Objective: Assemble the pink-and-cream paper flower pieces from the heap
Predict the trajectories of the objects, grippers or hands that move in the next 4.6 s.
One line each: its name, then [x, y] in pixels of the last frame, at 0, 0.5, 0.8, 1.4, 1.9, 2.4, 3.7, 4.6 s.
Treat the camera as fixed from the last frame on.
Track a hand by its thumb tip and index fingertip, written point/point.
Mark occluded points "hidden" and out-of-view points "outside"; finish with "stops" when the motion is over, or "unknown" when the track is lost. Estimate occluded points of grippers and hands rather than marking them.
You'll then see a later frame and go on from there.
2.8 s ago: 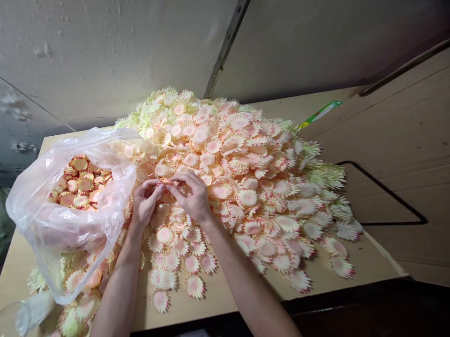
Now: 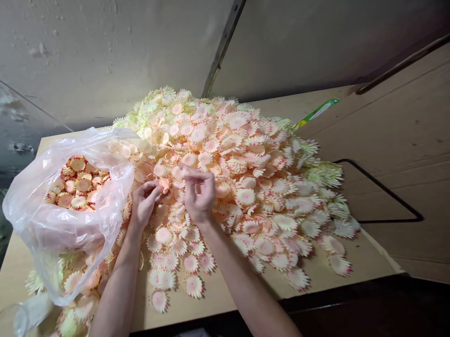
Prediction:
left hand: [162, 186]/[160, 188] [164, 189]/[160, 187] [165, 190]/[161, 184] [163, 188]/[164, 183] [160, 189]/[161, 183] [157, 183]/[154, 180] [171, 192]/[165, 188] [165, 187]/[164, 188]
right hand: [189, 178]/[191, 178] [172, 182]/[176, 169] [171, 186]/[166, 188] [170, 186]/[168, 182] [167, 204]/[169, 197] [164, 222]/[165, 216] [166, 188]/[172, 182] [170, 180]/[170, 173]

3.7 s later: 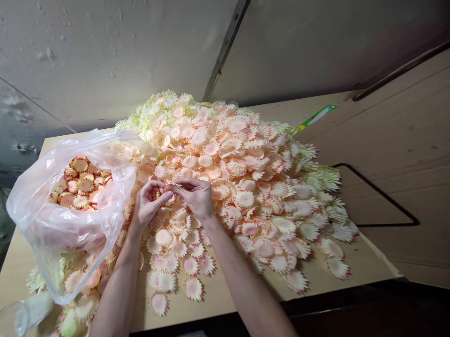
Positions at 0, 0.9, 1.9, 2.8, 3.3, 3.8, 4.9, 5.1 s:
small stack of pink-and-cream paper flower pieces: [169, 188] [169, 184] [164, 183] [166, 186] [156, 184] [152, 182] [167, 184] [166, 185]
left hand: [172, 193]/[165, 188] [166, 187]/[165, 188] [158, 184]/[160, 185] [162, 186]/[165, 191] [158, 184]/[160, 187] [158, 184]/[152, 182] [163, 189]/[162, 182] [161, 188]/[162, 183]
right hand: [167, 188]/[173, 183] [171, 181]/[171, 174] [167, 186]/[167, 184] [163, 191]/[175, 205] [176, 181]/[187, 197] [177, 180]/[184, 192] [169, 185]/[168, 178] [170, 185]/[168, 181]

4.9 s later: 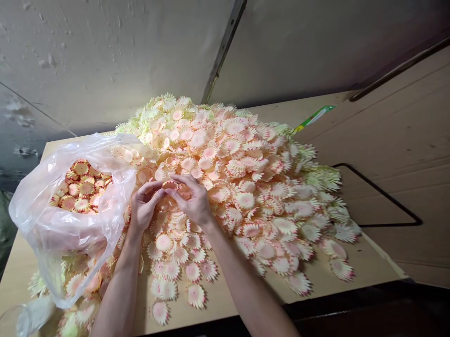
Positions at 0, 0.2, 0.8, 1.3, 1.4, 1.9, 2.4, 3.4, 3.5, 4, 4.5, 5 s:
left hand: [163, 191]/[162, 184] [161, 191]/[162, 185] [166, 193]/[166, 186] [167, 197]/[164, 184] [168, 197]/[164, 184] [157, 186]/[156, 180] [163, 190]/[162, 186] [167, 194]/[166, 192] [167, 194]/[166, 192] [166, 193]/[165, 192] [166, 193]/[166, 194] [164, 191]/[162, 190]
right hand: [169, 187]/[168, 180] [170, 187]/[168, 183] [170, 188]/[172, 183] [170, 187]/[171, 189] [169, 189]/[171, 191] [189, 177]/[189, 172] [170, 189]/[166, 181] [170, 188]/[172, 183] [170, 188]/[171, 183] [170, 188]/[166, 188] [173, 186]/[170, 189] [172, 187]/[166, 186]

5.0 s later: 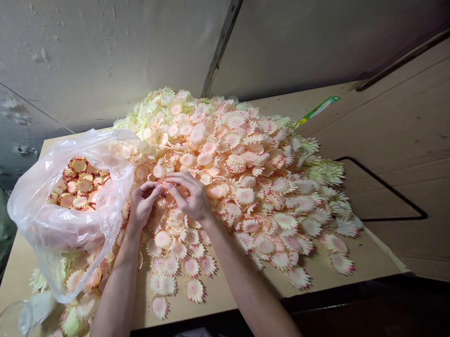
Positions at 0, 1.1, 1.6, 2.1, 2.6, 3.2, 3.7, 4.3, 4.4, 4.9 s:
right hand: [170, 185]/[164, 184] [171, 183]/[167, 186] [178, 178]/[174, 181] [178, 179]/[176, 168] [167, 185]/[166, 181] [180, 176]/[178, 177] [172, 183]/[173, 169] [166, 187]/[163, 183] [166, 186]/[164, 183] [171, 182]/[170, 182]

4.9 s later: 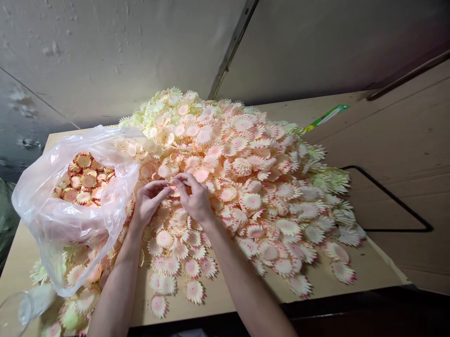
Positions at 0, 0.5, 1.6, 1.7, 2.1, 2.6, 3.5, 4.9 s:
left hand: [171, 190]/[170, 185] [169, 187]/[166, 185] [163, 186]/[166, 183] [164, 186]/[166, 183] [170, 191]/[168, 184] [167, 189]/[167, 184] [164, 187]/[164, 182] [163, 187]/[163, 188]
right hand: [176, 181]/[175, 181] [199, 174]/[197, 173] [170, 188]/[170, 183] [171, 187]/[170, 183] [173, 185]/[175, 180] [177, 182]/[175, 183] [171, 186]/[170, 177] [210, 171]/[206, 166]

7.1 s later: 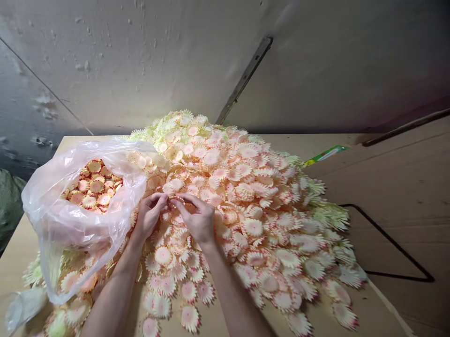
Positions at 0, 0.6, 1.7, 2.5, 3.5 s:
small stack of pink-and-cream paper flower pieces: [170, 199] [176, 201] [179, 201] [172, 197] [176, 200]
left hand: [168, 197]/[170, 200] [175, 201]/[174, 203] [178, 202]/[175, 204] [172, 199]/[172, 198] [174, 201]/[173, 201]
right hand: [175, 200]/[175, 196] [180, 197]/[174, 196] [198, 191]/[197, 194] [176, 199]/[177, 196] [178, 199]/[174, 199]

